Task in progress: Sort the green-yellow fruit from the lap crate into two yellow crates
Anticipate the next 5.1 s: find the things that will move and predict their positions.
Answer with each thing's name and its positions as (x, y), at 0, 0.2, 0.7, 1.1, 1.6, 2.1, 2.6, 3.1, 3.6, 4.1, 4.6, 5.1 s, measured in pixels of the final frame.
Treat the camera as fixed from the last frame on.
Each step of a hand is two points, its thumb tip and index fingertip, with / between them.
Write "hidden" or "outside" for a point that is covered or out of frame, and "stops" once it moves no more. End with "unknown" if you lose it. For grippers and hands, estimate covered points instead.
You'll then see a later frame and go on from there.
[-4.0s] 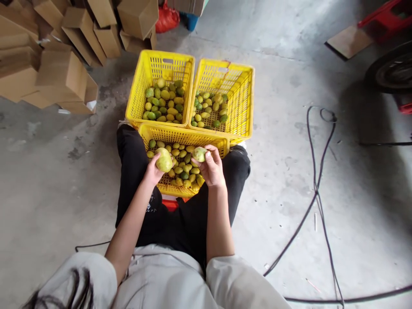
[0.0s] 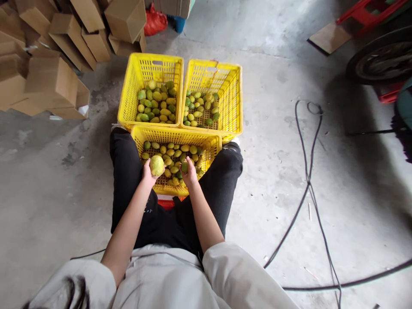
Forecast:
left hand: (150, 158)/(159, 158) (153, 155)/(158, 158) (150, 158)/(159, 158) (153, 155)/(157, 157) (158, 155)/(163, 157) (152, 156)/(163, 156) (165, 156)/(163, 157) (160, 155)/(163, 158) (154, 157)/(163, 158) stops

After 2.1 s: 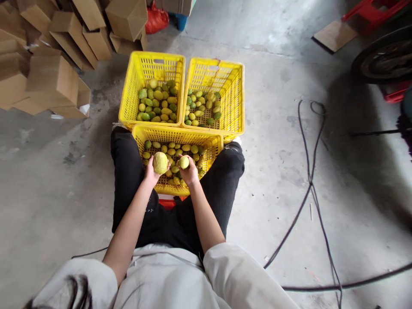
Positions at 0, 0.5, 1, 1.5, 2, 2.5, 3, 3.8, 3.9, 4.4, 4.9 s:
left hand: (153, 155)/(164, 155) (166, 156)/(164, 156) (162, 155)/(164, 158) (155, 157)/(165, 157) stops

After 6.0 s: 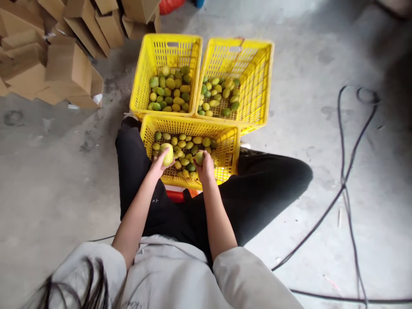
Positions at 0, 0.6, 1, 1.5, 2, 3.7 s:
large pale yellow-green fruit: (167, 155) (174, 131) (177, 135) (177, 137) (173, 138) (178, 135)
left hand: (168, 148)/(168, 149) (174, 120)/(178, 125) (179, 122)/(181, 126) (184, 126)/(180, 129) (173, 126)/(177, 132) (183, 124)/(177, 130)

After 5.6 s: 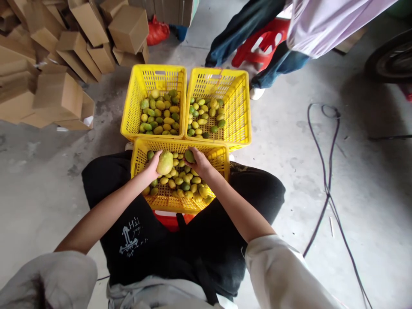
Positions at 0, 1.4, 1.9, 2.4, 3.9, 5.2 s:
right hand: (188, 147)/(188, 150) (186, 148)/(185, 152) (184, 146)/(186, 150) (184, 145)/(187, 150) (186, 148)/(187, 152) (180, 151)/(184, 154)

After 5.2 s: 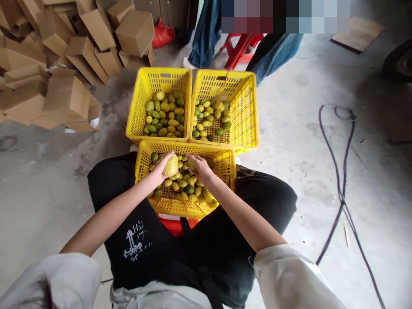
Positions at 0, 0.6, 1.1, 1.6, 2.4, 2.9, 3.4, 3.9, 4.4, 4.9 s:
large pale yellow-green fruit: (171, 166) (171, 173) (166, 107) hidden hidden hidden hidden hidden hidden hidden
small green fruit: (192, 164) (190, 176) hidden hidden hidden hidden hidden hidden hidden hidden
oval light green fruit: hidden hidden hidden hidden hidden hidden hidden (167, 190) (172, 145) (180, 156)
brownish yellow fruit: hidden hidden hidden hidden hidden hidden hidden (187, 193) (196, 157) (199, 161)
left hand: (174, 150)/(173, 155) (167, 163)/(172, 165) (114, 120)/(136, 104) (160, 158)/(163, 153) (161, 185)/(157, 181) (165, 186)/(157, 184) (166, 181)/(165, 175) (172, 192)/(170, 188) (183, 140)/(177, 139) (188, 143)/(187, 148)
right hand: (185, 155)/(189, 157) (190, 167)/(189, 167) (264, 126)/(250, 114) (239, 167)/(235, 164) (199, 207)/(198, 203) (187, 199)/(196, 201) (196, 174)/(195, 174) (189, 197)/(183, 193) (193, 162)/(191, 158) (192, 158)/(195, 154)

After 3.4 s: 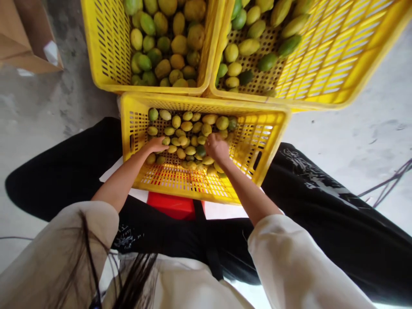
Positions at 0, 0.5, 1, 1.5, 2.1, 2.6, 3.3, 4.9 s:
oval light green fruit: hidden (169, 159) (168, 109) (182, 131) (185, 135) (186, 125) (182, 139) (170, 131)
brownish yellow fruit: hidden (193, 160) (210, 128) (217, 144) (226, 139) (231, 138) (213, 136) (219, 129)
left hand: (168, 148)/(166, 139) (175, 162)/(173, 156) (189, 98)/(177, 94) (198, 107)/(195, 115) (199, 121)/(195, 127) (198, 111)/(186, 114) (201, 119)/(194, 123) (175, 109)/(172, 114)
right hand: (206, 140)/(206, 139) (194, 166)/(189, 160) (205, 138)/(202, 129) (203, 142)/(209, 129) (211, 115)/(215, 129) (228, 109)/(222, 126) (193, 119)/(202, 121) (214, 106)/(215, 116)

